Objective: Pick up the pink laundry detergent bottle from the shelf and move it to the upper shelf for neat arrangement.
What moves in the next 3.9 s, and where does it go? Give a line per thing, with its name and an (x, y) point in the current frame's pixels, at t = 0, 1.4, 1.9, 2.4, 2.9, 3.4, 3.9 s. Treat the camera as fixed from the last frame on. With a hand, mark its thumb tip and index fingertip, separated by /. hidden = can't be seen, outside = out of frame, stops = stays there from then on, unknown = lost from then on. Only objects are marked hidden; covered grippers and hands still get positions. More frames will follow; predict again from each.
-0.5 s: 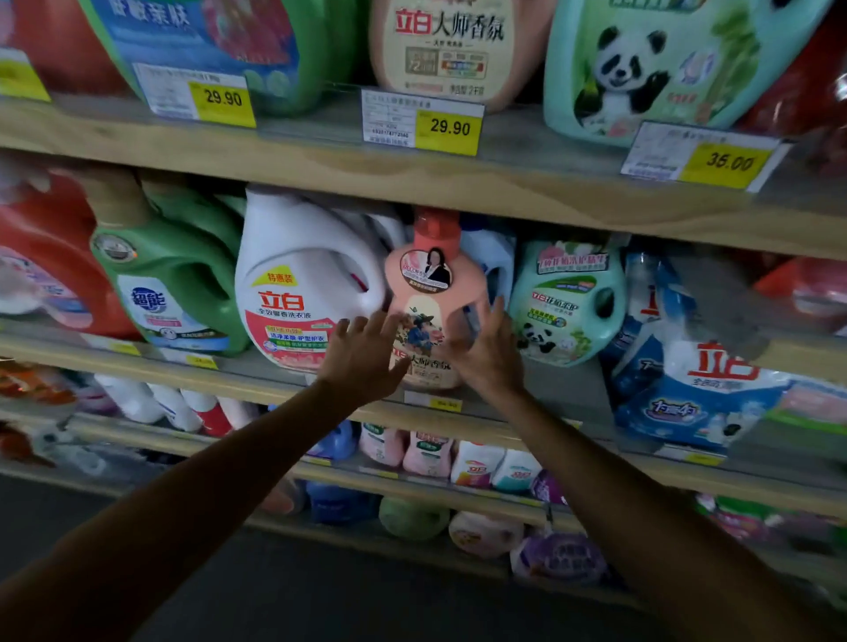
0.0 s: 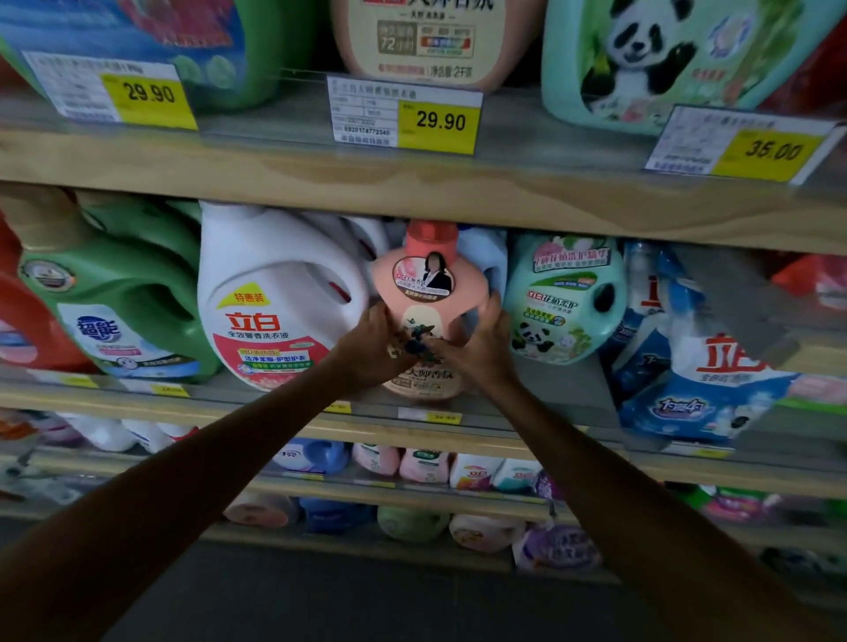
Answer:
pink laundry detergent bottle: (429, 315) (424, 349) (434, 440) (481, 201) outside outside outside
left hand: (417, 362)/(393, 308) (421, 401)/(416, 357) (441, 532)/(385, 384) (441, 376)/outside unknown
right hand: (426, 343)/(490, 289) (435, 398)/(471, 349) (465, 523)/(517, 443) unknown

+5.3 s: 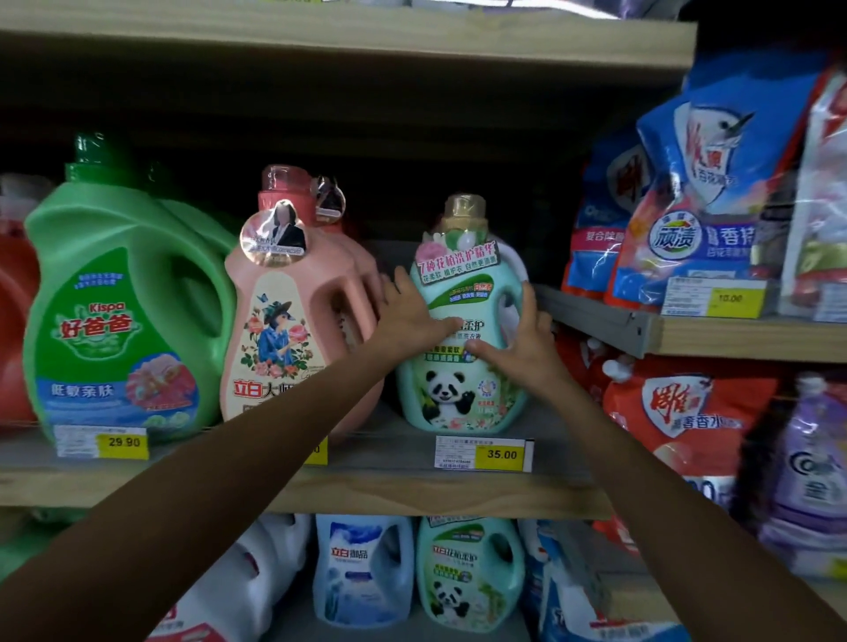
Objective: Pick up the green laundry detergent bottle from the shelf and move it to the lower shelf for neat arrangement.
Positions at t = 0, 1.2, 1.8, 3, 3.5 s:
mint green panda detergent bottle: (463, 328) (524, 292) (496, 557) (450, 627) (469, 598)
left hand: (462, 321)/(401, 267) (511, 319)/(450, 261) (486, 625)/(419, 510) outside/(400, 603) outside/(422, 585)
right hand: (467, 340)/(524, 277) (533, 310)/(607, 259) (511, 620)/(584, 535) outside/(508, 600) outside/(520, 580)

